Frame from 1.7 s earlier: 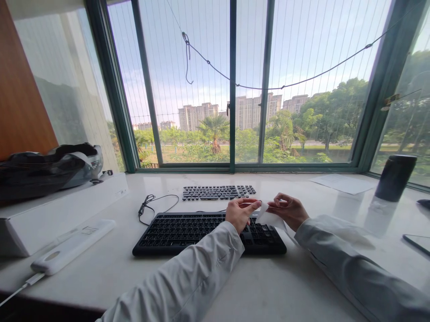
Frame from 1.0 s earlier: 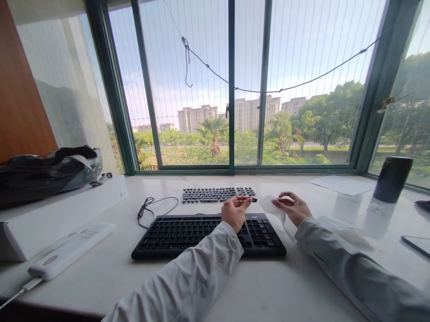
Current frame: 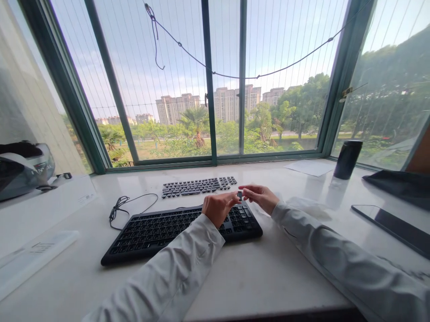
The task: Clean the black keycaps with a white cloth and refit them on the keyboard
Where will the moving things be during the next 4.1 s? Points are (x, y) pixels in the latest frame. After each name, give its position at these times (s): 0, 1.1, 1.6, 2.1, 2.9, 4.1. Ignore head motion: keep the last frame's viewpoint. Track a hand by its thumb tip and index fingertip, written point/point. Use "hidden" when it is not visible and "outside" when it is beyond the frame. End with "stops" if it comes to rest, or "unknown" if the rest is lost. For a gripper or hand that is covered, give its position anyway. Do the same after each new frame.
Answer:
black keycap: (240, 194) (237, 226) stops
left hand: (240, 202)/(240, 201) (233, 226)/(235, 224) (234, 228)/(235, 226) (240, 231)/(237, 224) (239, 232)/(235, 229) (238, 229)/(236, 225)
right hand: (243, 192)/(237, 189) (244, 228)/(240, 227) (244, 231)/(243, 225) (245, 232)/(244, 226) (244, 231)/(243, 227) (242, 229)/(242, 227)

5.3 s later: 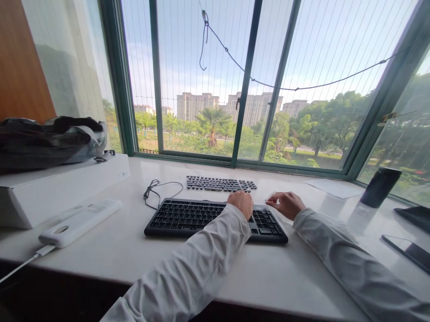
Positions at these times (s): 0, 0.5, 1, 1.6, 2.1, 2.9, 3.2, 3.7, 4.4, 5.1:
white cloth: (289, 202) (289, 202) (289, 202) (289, 202) (289, 202) (279, 202) (277, 212) stops
black keycap: hidden hidden hidden (256, 197) (260, 193) (262, 194) (262, 194) (265, 195) (263, 194) (261, 195)
left hand: (255, 202)/(247, 204) (251, 205)/(249, 205) (252, 204)/(249, 205) (260, 201)/(258, 196) (261, 198)/(263, 192) (264, 198)/(261, 192) (266, 198)/(261, 191) (267, 201)/(261, 188) (265, 200)/(260, 188) (262, 199)/(259, 192)
right hand: (267, 201)/(268, 203) (258, 187)/(258, 186) unknown

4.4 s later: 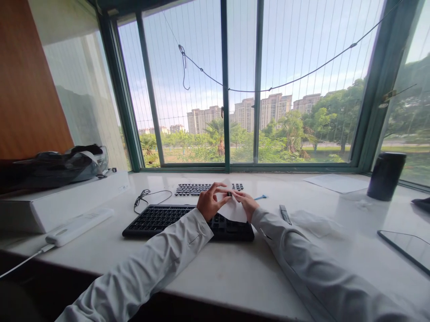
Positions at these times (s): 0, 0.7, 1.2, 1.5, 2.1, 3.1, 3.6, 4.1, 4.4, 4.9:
black keycap: (229, 193) (230, 195) (228, 193) (229, 194) (228, 194) (234, 214) (235, 221) (234, 211) (234, 208) (233, 217)
left hand: (231, 198)/(226, 187) (230, 199)/(229, 192) (229, 197)/(229, 192) (228, 197)/(229, 193) (229, 199)/(229, 192) (234, 217)/(235, 215) (234, 226)/(236, 222) (230, 215)/(233, 214) (230, 213)/(234, 210) (233, 222)/(234, 218)
right hand: (230, 193)/(227, 191) (230, 194)/(232, 192) (230, 192)/(231, 190) (231, 192)/(232, 192) (232, 191)/(241, 194) (237, 207)/(239, 207) (238, 220)/(236, 216) (237, 213)/(234, 213) (237, 212)/(236, 212) (237, 218)/(235, 217)

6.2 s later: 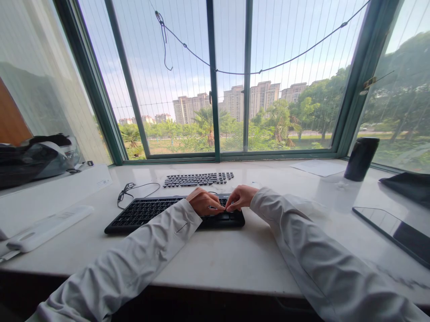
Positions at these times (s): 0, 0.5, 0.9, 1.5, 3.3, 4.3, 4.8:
black keycap: hidden hidden hidden hidden (234, 173) (217, 187) (214, 186)
left hand: (222, 211)/(225, 211) (220, 212)/(225, 213) (222, 212)/(216, 216) (217, 198)/(214, 203) (215, 189)/(213, 193) (218, 189)/(219, 185) (215, 188)/(216, 184)
right hand: (228, 212)/(226, 208) (227, 213)/(226, 210) (227, 215)/(227, 211) (226, 208)/(226, 206) (233, 174)/(234, 174) (217, 186)/(220, 189) (246, 193)/(249, 190)

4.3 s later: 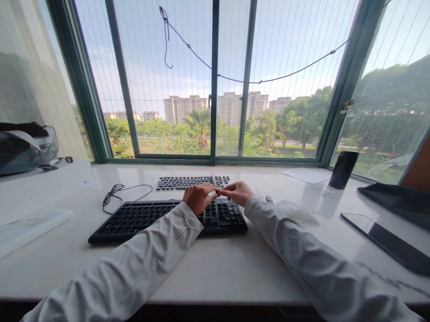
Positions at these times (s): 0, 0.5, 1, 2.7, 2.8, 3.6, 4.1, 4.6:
white cloth: hidden (242, 201) (245, 205) hidden hidden (227, 206) stops
right hand: (218, 191)/(219, 193) (245, 198)/(247, 195) (242, 196)/(243, 196) unknown

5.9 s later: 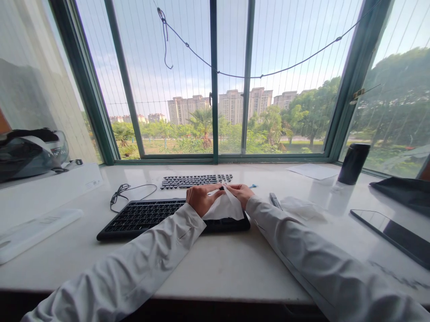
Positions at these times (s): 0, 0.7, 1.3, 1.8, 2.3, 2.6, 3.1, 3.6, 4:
right hand: (224, 185)/(221, 190) (222, 184)/(220, 188) (222, 184)/(219, 184) (218, 192)/(218, 195) (220, 189)/(220, 192) (221, 185)/(216, 187) (220, 188)/(221, 193) (222, 183)/(219, 187) (220, 187)/(215, 188)

